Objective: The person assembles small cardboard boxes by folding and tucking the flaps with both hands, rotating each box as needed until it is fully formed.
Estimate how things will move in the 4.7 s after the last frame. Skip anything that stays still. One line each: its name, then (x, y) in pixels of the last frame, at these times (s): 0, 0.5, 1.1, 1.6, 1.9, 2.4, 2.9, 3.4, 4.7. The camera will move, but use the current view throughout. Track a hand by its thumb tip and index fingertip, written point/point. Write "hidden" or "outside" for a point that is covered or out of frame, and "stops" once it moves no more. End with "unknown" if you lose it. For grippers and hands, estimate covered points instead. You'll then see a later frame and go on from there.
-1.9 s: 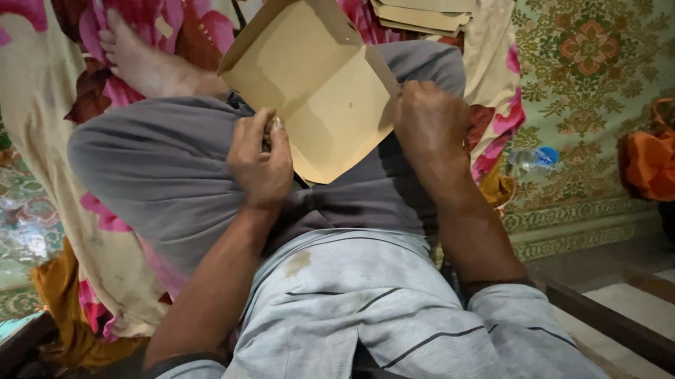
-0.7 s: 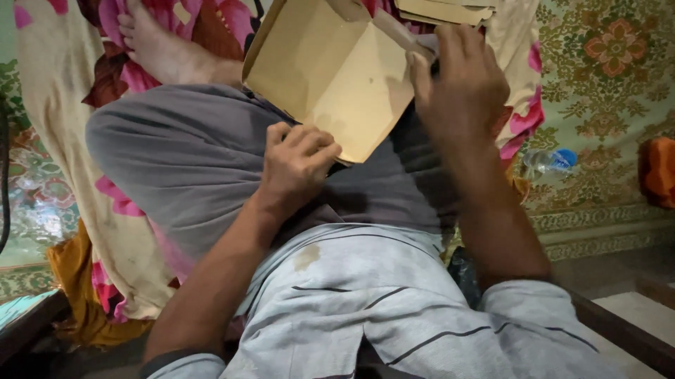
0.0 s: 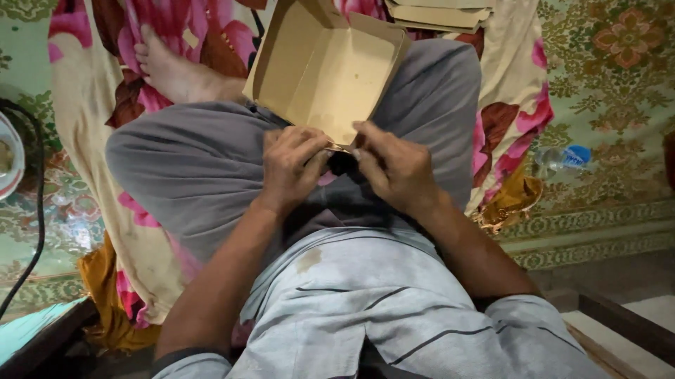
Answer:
brown cardboard clamshell box: (322, 72) (304, 58) (292, 43) (283, 36) (265, 36) (335, 91) (347, 95) (341, 105) (322, 88)
left hand: (330, 149)/(333, 146) (320, 112)/(323, 110) (311, 97)/(313, 94) (310, 92)/(314, 82) (294, 72)/(290, 63) (388, 125)/(388, 119) (381, 123)/(393, 151) (364, 118)/(353, 157) (339, 135)/(343, 129)
right hand: (356, 150)/(354, 125) (360, 109)/(344, 85) (346, 93)/(336, 74) (335, 93)/(330, 60) (352, 90)/(357, 53) (392, 144)/(406, 123) (371, 162)/(407, 137) (383, 144)/(393, 125) (373, 137)/(371, 137)

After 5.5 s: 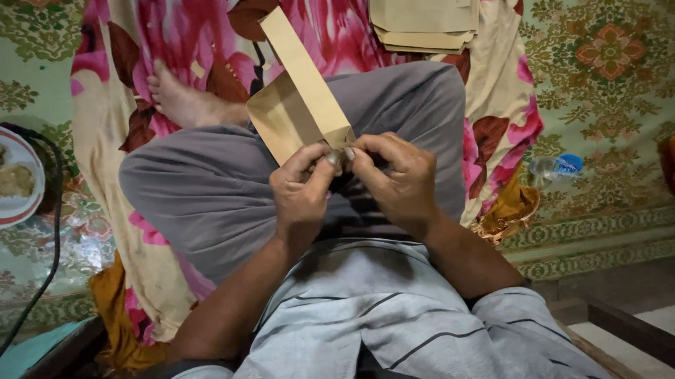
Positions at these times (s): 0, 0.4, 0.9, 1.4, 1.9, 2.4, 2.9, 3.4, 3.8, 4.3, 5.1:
brown cardboard clamshell box: (302, 107) (298, 105) (313, 106) (332, 117) (332, 135) (324, 143) (319, 141) (318, 141) (321, 141) (318, 142) (318, 135)
left hand: (333, 153)/(338, 155) (331, 153)/(336, 155) (330, 159)/(336, 149) (338, 164)/(346, 150) (328, 170)/(348, 167) (318, 167)/(325, 165) (322, 166)/(331, 166) (324, 170)/(333, 173) (313, 172)/(327, 175) (320, 168)/(322, 159) (319, 175)/(325, 171)
right hand: (354, 148)/(352, 152) (356, 142)/(354, 147) (367, 155)/(365, 159) (389, 166)/(385, 171) (379, 165)/(377, 174) (363, 158)/(361, 167) (348, 157)/(352, 162) (353, 158)/(356, 163) (362, 154)/(361, 168) (355, 156)/(355, 168) (352, 153)/(353, 162)

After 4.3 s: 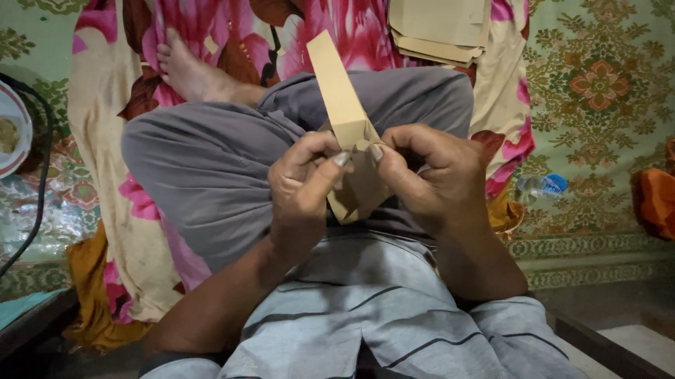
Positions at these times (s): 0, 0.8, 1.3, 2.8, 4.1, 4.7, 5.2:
brown cardboard clamshell box: (348, 128) (347, 122) (343, 125) (339, 128) (342, 120) stops
left hand: (346, 154)/(347, 146) (341, 162)/(345, 160) (334, 156)/(342, 151) (340, 169)/(337, 149) (339, 155)/(351, 149) (343, 149)/(357, 144) (344, 153)/(360, 151)
right hand: (383, 146)/(383, 157) (381, 143)/(380, 152) (372, 153)/(374, 160) (371, 155)/(370, 161) (373, 153)/(376, 147) (361, 148)/(377, 125) (381, 149)/(384, 135)

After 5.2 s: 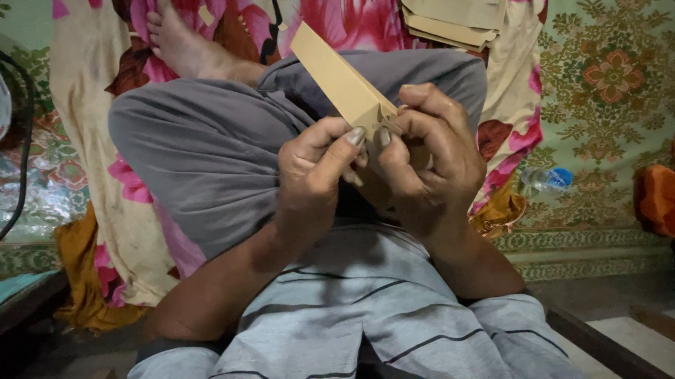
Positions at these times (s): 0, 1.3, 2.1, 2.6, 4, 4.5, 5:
brown cardboard clamshell box: (352, 103) (352, 104) (354, 105) (357, 103) (355, 106) (349, 111) (328, 113)
left hand: (352, 143)/(369, 141) (348, 144)/(362, 146) (370, 167)/(378, 145) (360, 156)/(364, 152) (360, 146)/(366, 142) (349, 152)/(363, 157) (334, 158)/(342, 151)
right hand: (392, 139)/(396, 125) (392, 156)/(381, 137) (406, 148)/(406, 143) (405, 147)/(408, 142) (399, 128)/(402, 113) (397, 144)/(397, 131) (372, 149)/(373, 134)

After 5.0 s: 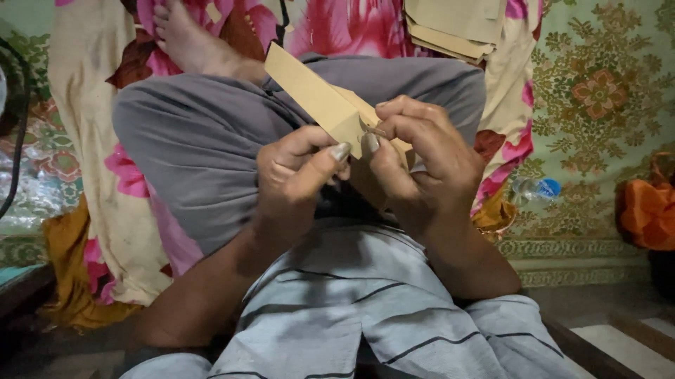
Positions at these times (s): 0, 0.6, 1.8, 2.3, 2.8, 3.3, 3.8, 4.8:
brown cardboard clamshell box: (335, 112) (336, 107) (332, 104) (329, 103) (331, 99) (339, 99) (338, 97) (336, 92)
left hand: (338, 157)/(347, 150) (355, 152)/(361, 147) (311, 132)/(354, 144) (316, 120)/(345, 130) (324, 122)/(341, 134) (341, 120)/(358, 135) (345, 115)/(364, 135) (345, 114)/(364, 125)
right hand: (379, 149)/(381, 134) (381, 139)/(388, 127) (383, 138)/(385, 125) (375, 139)/(380, 132) (385, 137)/(386, 120) (388, 131)/(395, 126) (397, 134)/(398, 121) (398, 135)/(393, 120)

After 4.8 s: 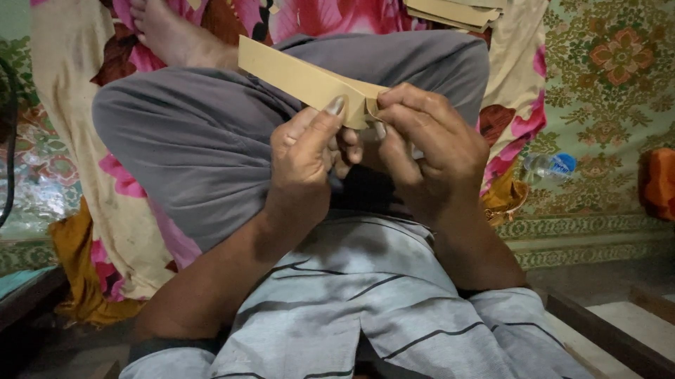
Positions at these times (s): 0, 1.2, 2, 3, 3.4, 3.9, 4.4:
brown cardboard clamshell box: (322, 91) (325, 89) (328, 95) (330, 106) (328, 102) (325, 99) (322, 98)
left hand: (333, 113)/(353, 123) (331, 107)/(345, 116) (338, 129)/(358, 127) (319, 139)/(346, 133) (344, 148)/(351, 132) (322, 137)/(341, 135) (329, 142)/(336, 139)
right hand: (388, 132)/(382, 116) (382, 125)/(383, 115) (381, 120)/(381, 112) (380, 127)/(380, 125) (380, 126)/(380, 123) (380, 131)/(379, 118) (357, 131)/(367, 108)

